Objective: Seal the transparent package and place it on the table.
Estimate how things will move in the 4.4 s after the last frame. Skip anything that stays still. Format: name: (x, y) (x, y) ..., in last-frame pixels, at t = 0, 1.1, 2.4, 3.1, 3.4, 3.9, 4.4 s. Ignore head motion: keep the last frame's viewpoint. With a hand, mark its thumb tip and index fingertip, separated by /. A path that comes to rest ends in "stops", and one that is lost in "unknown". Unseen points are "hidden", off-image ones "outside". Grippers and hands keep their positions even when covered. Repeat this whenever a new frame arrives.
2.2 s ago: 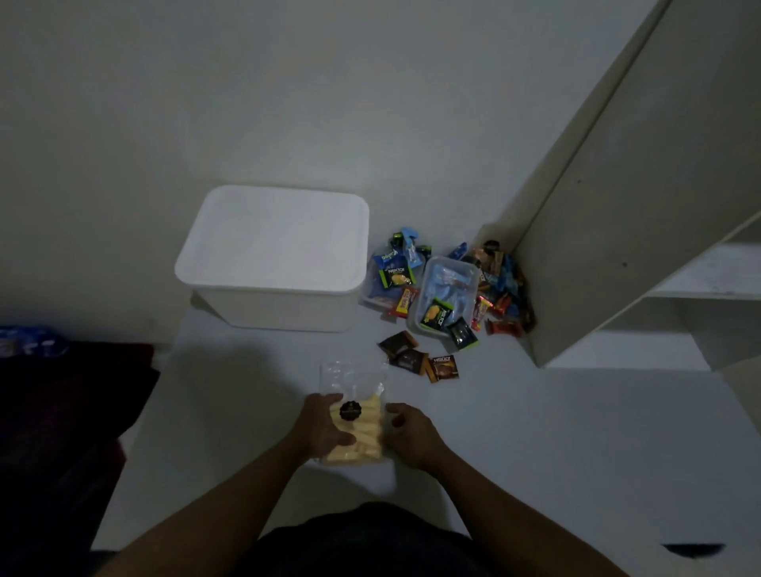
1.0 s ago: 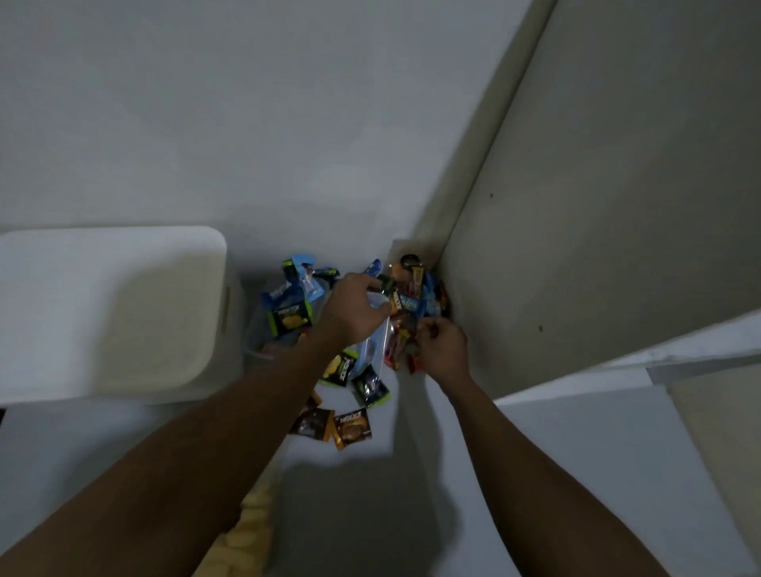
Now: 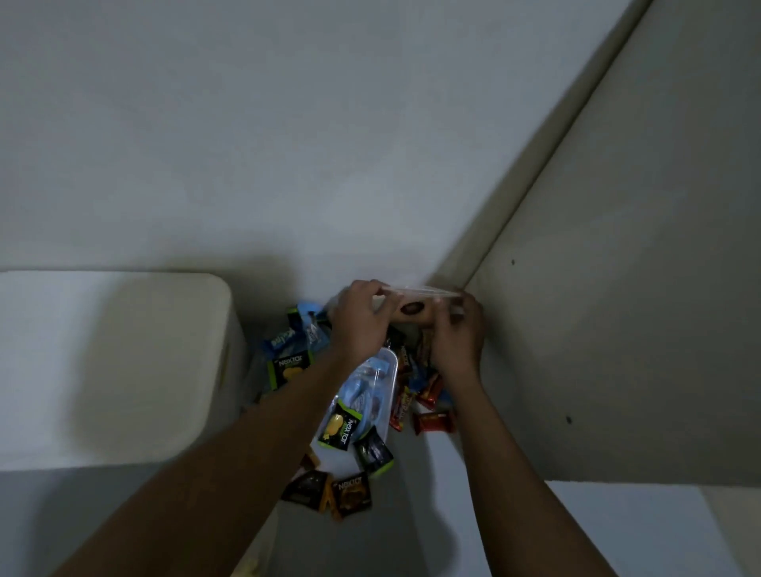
clear pouch of orange chips: (414, 308) (140, 414) (63, 443) (41, 467) (17, 492) (26, 494) (9, 507)
left hand: (397, 290)/(396, 295) outside unknown
right hand: (441, 297)/(443, 293) (163, 243)/(108, 280) unknown

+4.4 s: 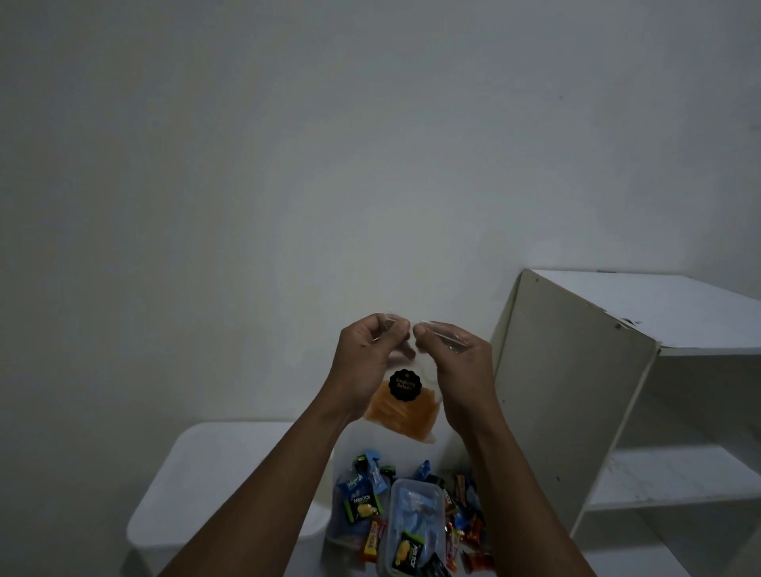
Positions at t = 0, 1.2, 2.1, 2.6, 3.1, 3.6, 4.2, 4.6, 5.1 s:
clear pouch of orange chips: (404, 384) (397, 373) (402, 366) (401, 374) (408, 381) (407, 384) (382, 502) outside outside
left hand: (404, 324)/(412, 334) (388, 318)/(394, 321) (365, 306)/(378, 317) (388, 315)/(398, 323) (402, 323)/(411, 327) (385, 326)/(394, 332) (360, 448)/(368, 451) outside outside
right hand: (418, 328)/(415, 322) (429, 320)/(421, 317) (446, 317)/(436, 317) (422, 318)/(418, 324) (414, 326)/(410, 324) (446, 328)/(443, 329) (403, 499)/(400, 491) outside outside

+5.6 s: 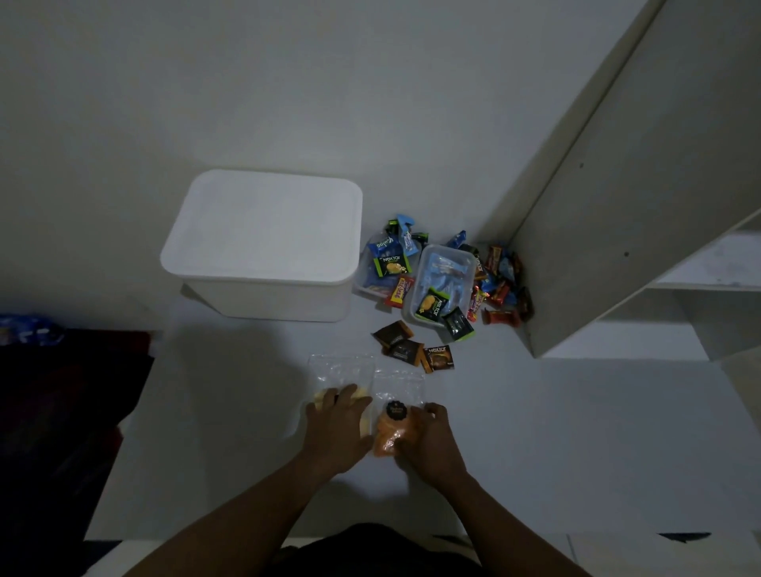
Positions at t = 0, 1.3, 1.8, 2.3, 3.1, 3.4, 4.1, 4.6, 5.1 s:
clear pouch of dark snacks: hidden hidden (471, 244) (487, 222) (506, 138) (504, 96) outside outside (491, 9)
left hand: (374, 435)/(369, 394) (453, 244)/(445, 237) (445, 256)/(445, 249) (484, 228)/(467, 197) (496, 106)/(473, 114) outside outside outside outside
right hand: (395, 446)/(398, 432) (492, 239)/(486, 243) (479, 246)/(472, 245) (493, 202)/(484, 185) (568, 85)/(563, 81) outside outside outside outside

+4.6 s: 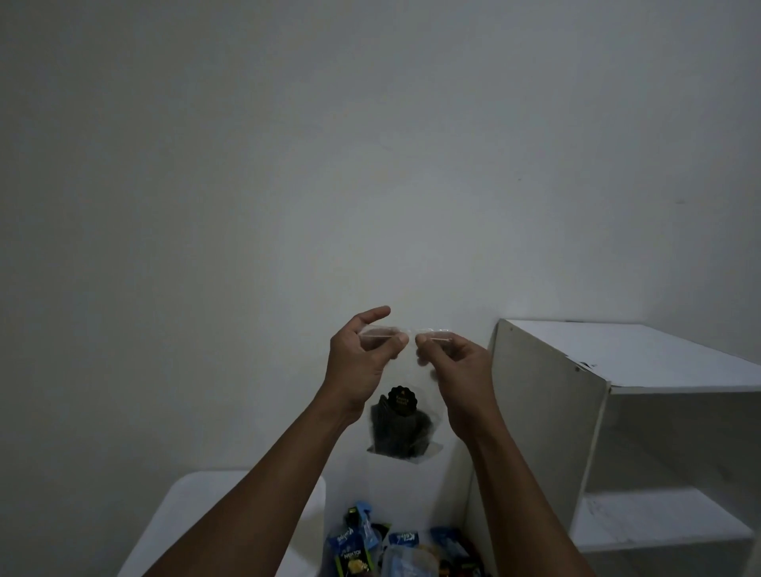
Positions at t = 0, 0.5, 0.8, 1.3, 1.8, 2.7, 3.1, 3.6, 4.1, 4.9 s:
clear pouch of dark snacks: (403, 397) (394, 401) (395, 398) (390, 394) (389, 392) (392, 382) (384, 399) (370, 449) (381, 460) (371, 452)
left hand: (404, 334)/(390, 307) (392, 336)/(376, 306) (390, 333)/(370, 304) (374, 326)/(384, 332) (384, 326)/(389, 332) (378, 319)/(382, 324) (348, 329)/(370, 338) (363, 393)/(366, 399) (379, 423)/(384, 418) (372, 423)/(370, 407)
right hand: (421, 336)/(417, 341) (411, 341)/(408, 342) (410, 336)/(408, 339) (404, 333)/(402, 336) (401, 333)/(397, 334) (427, 321)/(421, 326) (419, 336)/(407, 337) (385, 428)/(376, 427) (384, 404)/(382, 421) (381, 439)/(378, 419)

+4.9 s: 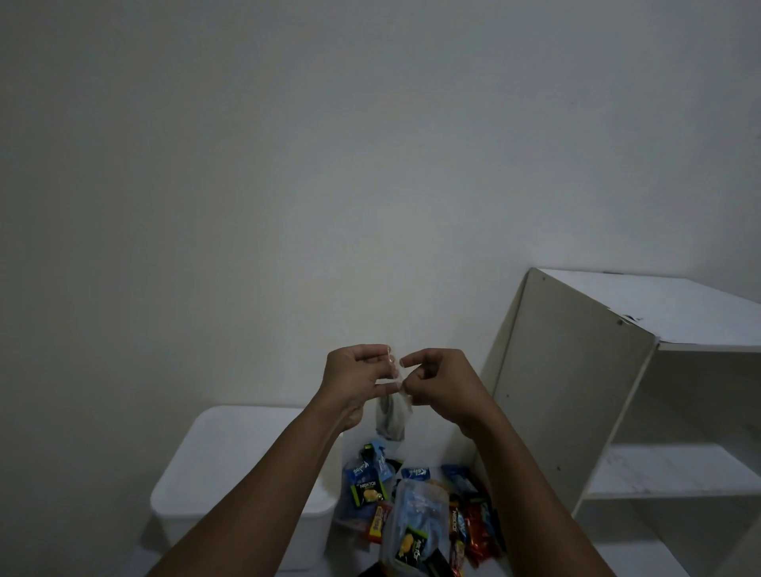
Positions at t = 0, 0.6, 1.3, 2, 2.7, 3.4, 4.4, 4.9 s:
clear pouch of dark snacks: (392, 397) (392, 395) (430, 496) outside outside stops
clear pouch of golden snack nuggets: hidden hidden hidden (445, 491) (445, 491) (453, 487) (440, 464) (458, 404)
left hand: (395, 369)/(393, 353) (392, 347)/(388, 338) (421, 498)/(415, 464) outside outside (445, 479)/(441, 491) (432, 472)/(422, 469) (460, 391)/(455, 390)
right hand: (405, 385)/(401, 366) (421, 383)/(417, 377) (443, 500)/(443, 482) outside outside/(464, 558) (456, 500)/(460, 505) (453, 464)/(452, 444) (467, 380)/(472, 375)

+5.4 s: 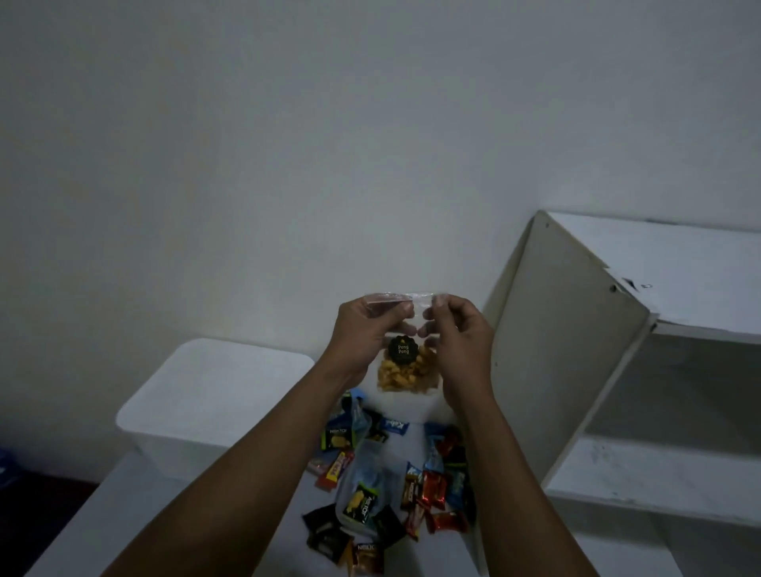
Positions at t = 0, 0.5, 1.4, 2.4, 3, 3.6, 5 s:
clear pouch of golden snack nuggets: (405, 347) (343, 329) (302, 324) (283, 328) (283, 303) (305, 335) (291, 349)
left hand: (411, 306)/(411, 301) (349, 273)/(355, 274) (291, 242)/(304, 252) (267, 233)/(296, 251) (248, 210)/(270, 230) (283, 246)/(275, 248) (298, 323)/(302, 303)
right hand: (439, 297)/(428, 301) (380, 272)/(371, 277) (317, 246)/(318, 243) (276, 241)/(270, 239) (313, 233)/(308, 232) (353, 275)/(343, 265) (312, 325)/(297, 340)

